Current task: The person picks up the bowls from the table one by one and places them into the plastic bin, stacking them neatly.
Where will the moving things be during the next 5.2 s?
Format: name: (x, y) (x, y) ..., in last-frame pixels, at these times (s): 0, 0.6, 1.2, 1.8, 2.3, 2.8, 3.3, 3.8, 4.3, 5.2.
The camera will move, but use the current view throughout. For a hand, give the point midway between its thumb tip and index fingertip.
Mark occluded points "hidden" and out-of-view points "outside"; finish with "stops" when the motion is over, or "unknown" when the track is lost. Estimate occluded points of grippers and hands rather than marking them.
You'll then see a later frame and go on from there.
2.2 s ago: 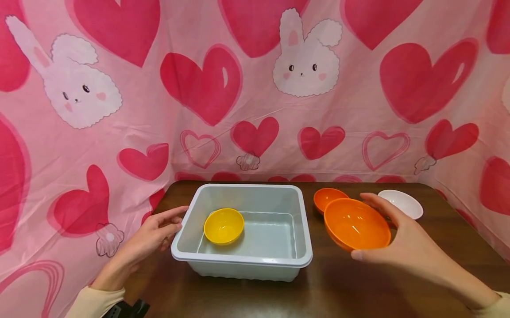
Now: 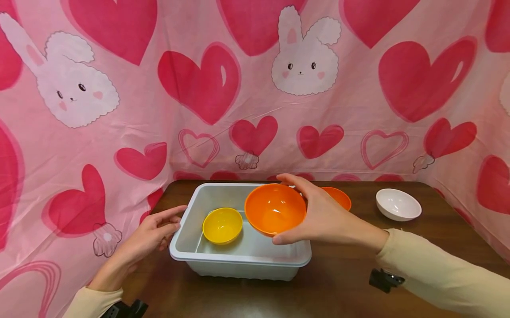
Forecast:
orange plastic bowl: (276, 210) (255, 206) (234, 203) (225, 201) (220, 204) (217, 209) (217, 214) (217, 217) (217, 219) (217, 221)
right hand: (274, 207) (252, 202) (233, 199) (224, 198) (218, 201) (215, 206) (216, 213) (218, 216) (219, 219) (219, 223)

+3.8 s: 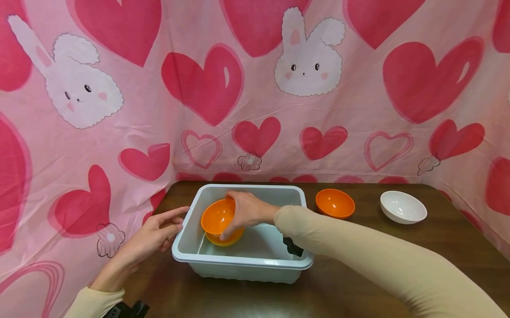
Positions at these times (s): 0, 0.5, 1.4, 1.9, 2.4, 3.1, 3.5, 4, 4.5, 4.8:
right hand: (221, 216) (222, 219) (221, 224) (220, 227) (220, 228) (221, 230) (222, 231) (223, 230) stops

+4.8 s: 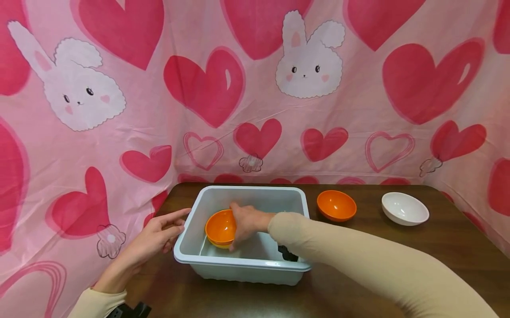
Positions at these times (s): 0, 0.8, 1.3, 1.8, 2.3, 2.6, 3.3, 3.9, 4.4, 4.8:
right hand: (228, 229) (236, 223) (242, 227) (249, 227) (263, 231) (272, 234) (290, 235) (311, 247) (329, 249) (336, 249)

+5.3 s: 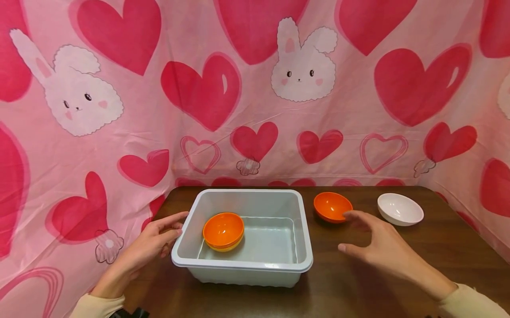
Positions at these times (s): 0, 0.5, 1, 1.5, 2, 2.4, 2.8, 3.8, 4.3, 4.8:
right hand: (342, 233) (346, 220) (340, 209) (336, 203) (333, 203) (333, 204) (334, 207) (335, 209) (335, 206) (339, 208)

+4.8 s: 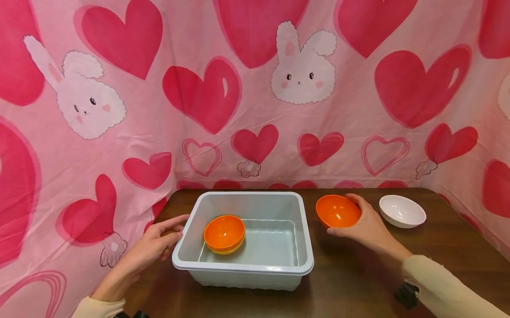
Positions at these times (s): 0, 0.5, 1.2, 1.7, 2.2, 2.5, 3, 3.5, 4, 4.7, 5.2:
orange plastic bowl: (338, 212) (341, 216) (343, 214) (342, 205) (325, 197) (314, 196) (294, 198) (279, 198) (264, 192) (240, 187) (226, 193)
right hand: (340, 211) (342, 215) (344, 212) (342, 203) (324, 194) (313, 194) (292, 197) (277, 195) (263, 188) (239, 184) (224, 189)

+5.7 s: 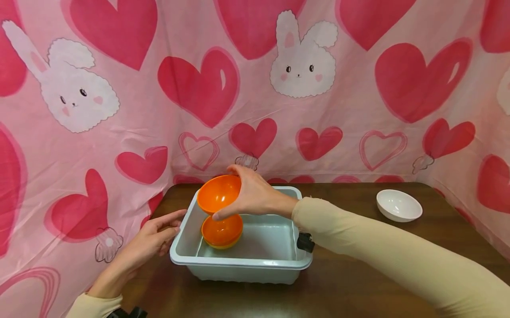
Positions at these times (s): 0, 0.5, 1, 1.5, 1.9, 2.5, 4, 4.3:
orange plastic bowl: (221, 195) (220, 197) (219, 198) (218, 204) (217, 208) (217, 216) (218, 220) (218, 221)
right hand: (219, 191) (219, 195) (217, 196) (217, 203) (217, 209) (216, 216) (215, 223) (215, 223)

